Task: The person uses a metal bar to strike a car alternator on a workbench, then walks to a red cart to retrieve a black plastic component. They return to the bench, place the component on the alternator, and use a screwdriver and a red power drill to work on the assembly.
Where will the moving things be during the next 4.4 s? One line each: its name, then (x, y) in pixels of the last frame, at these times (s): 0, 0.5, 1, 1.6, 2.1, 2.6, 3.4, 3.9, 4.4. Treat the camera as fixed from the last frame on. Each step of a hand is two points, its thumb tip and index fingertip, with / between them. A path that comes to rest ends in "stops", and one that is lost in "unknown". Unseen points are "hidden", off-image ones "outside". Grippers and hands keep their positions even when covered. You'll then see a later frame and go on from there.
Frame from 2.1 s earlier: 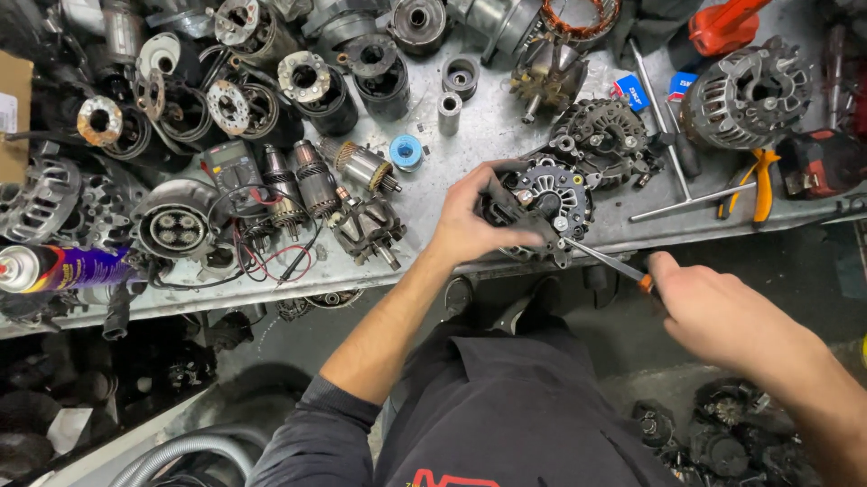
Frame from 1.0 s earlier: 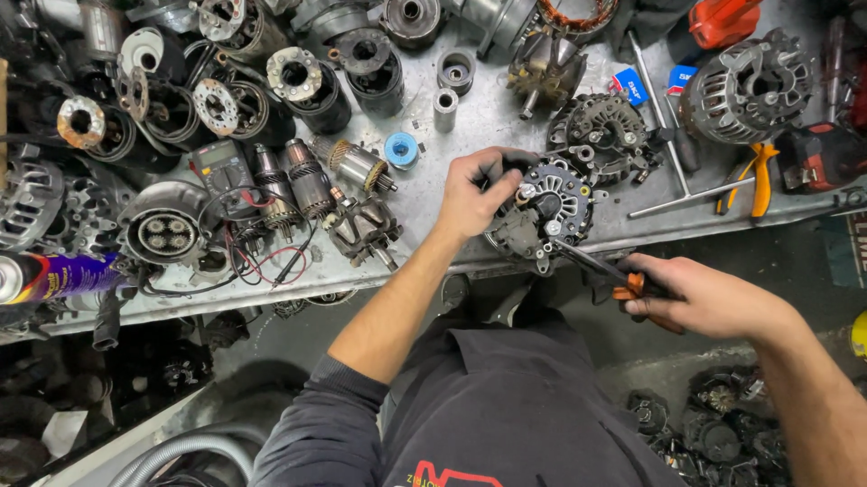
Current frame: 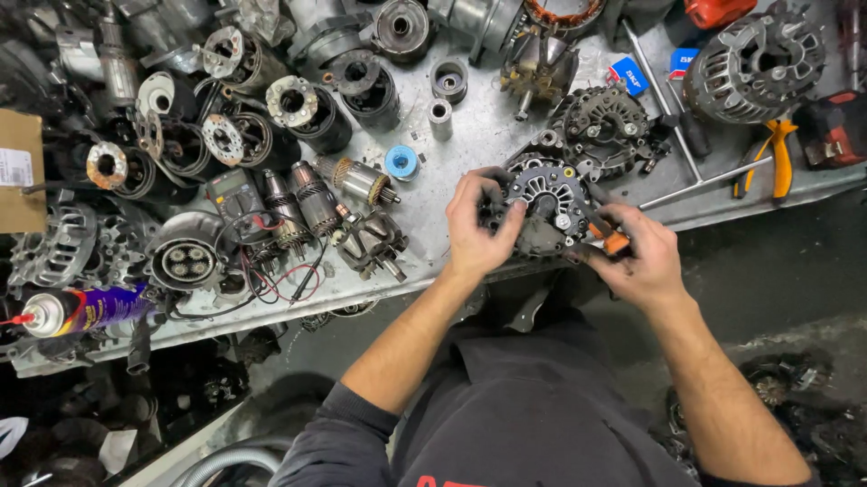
long-nose pliers with orange and black handles: (606, 233) (611, 233) (651, 235) (694, 167) (677, 134) (679, 153) stops
left hand: (521, 205)/(498, 203) (535, 261)/(547, 172) (538, 260)/(552, 189) (541, 250)/(539, 182) stops
right hand: (573, 253)/(602, 209) (578, 251)/(605, 209) (626, 249)/(637, 230) (675, 198)/(716, 166) (652, 176)/(694, 135) (683, 220)/(727, 200) outside outside outside

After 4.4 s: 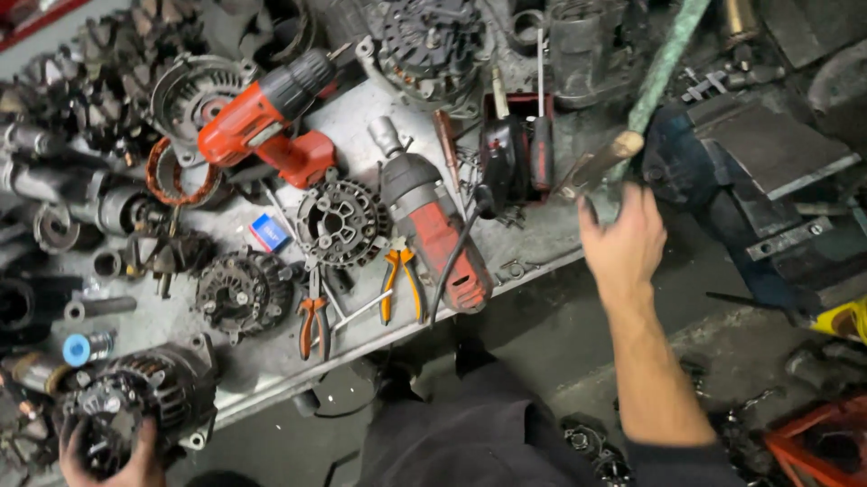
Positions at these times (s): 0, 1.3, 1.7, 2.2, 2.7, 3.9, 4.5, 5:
car alternator with black rear cover: hidden (129, 406) (118, 414) (117, 416) (113, 423) (115, 420) (109, 417) (116, 415)
small metal screw: hidden (443, 368) (316, 439) (198, 405) (196, 406) hidden hidden hidden
red-orange cordless drill: (257, 124) (257, 124) (257, 124) (257, 124) (257, 124) (257, 124) (257, 124) (303, 110)
right hand: (564, 210)/(596, 190) (451, 391)/(449, 362) (326, 446)/(314, 427) (198, 410)/(207, 394) (189, 414)/(204, 393) (143, 434)/(168, 420) (147, 424)/(165, 405) (295, 152)/(338, 102)

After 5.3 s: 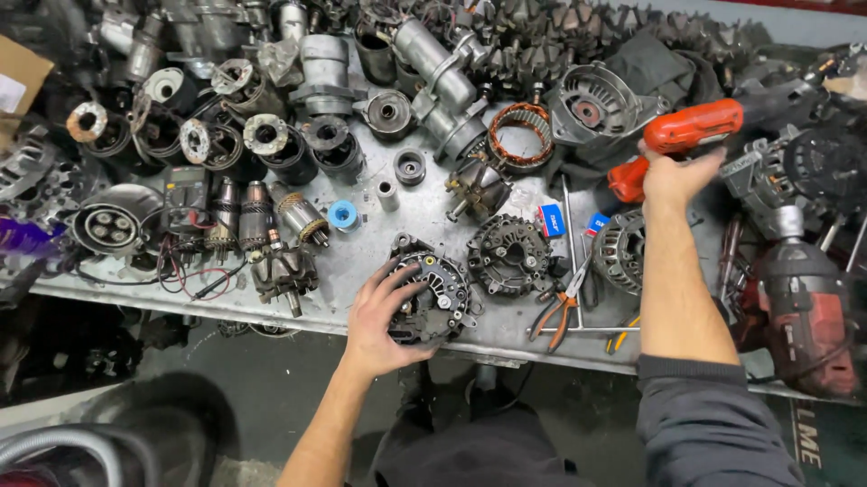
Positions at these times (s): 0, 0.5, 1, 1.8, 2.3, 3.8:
red-orange cordless drill: (684, 135) (688, 218) (607, 375) (559, 346) (540, 342) (562, 341)
left hand: (430, 343)/(423, 287) (425, 356)/(423, 291) (430, 362)/(429, 296) (435, 367)/(433, 296) (438, 367)/(432, 294) (462, 354)/(428, 290)
right hand: (643, 145)/(720, 128) (672, 255)/(668, 215) (601, 417)/(613, 390) (580, 399)/(587, 359) (557, 388)/(551, 347) (571, 394)/(557, 347)

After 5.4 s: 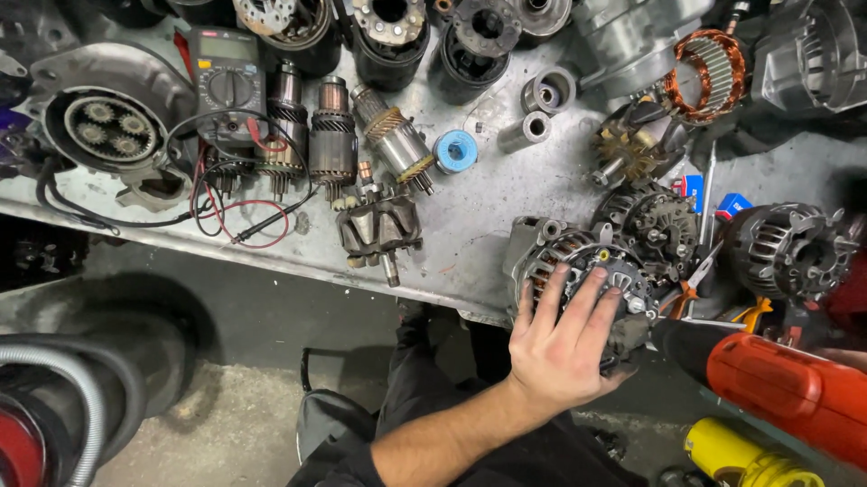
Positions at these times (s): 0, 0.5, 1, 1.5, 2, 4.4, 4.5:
car alternator with black rear cover: (580, 288) (581, 289) (586, 290) (582, 291) (582, 292) (524, 295) (524, 295)
left hand: (628, 366)/(611, 292) (632, 364)/(613, 292) (626, 371)/(616, 292) (583, 358)/(615, 289) (577, 360)/(614, 294) unknown

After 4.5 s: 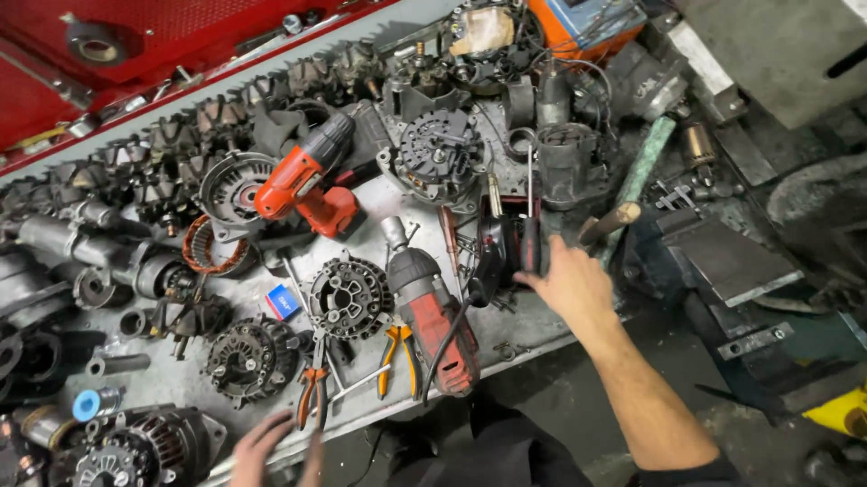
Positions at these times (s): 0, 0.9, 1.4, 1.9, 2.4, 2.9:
screwdriver with black and red handle: (532, 230) (601, 283) (574, 295) (550, 305) (550, 296) (539, 303)
black soldering gun: (494, 246) (507, 232) (590, 291) (182, 323) (238, 298) (262, 287)
right hand: (517, 279)/(558, 254) (633, 321)/(627, 309) (586, 322)/(596, 317) (549, 327)/(571, 314) (548, 321)/(570, 306) (535, 325)/(560, 296)

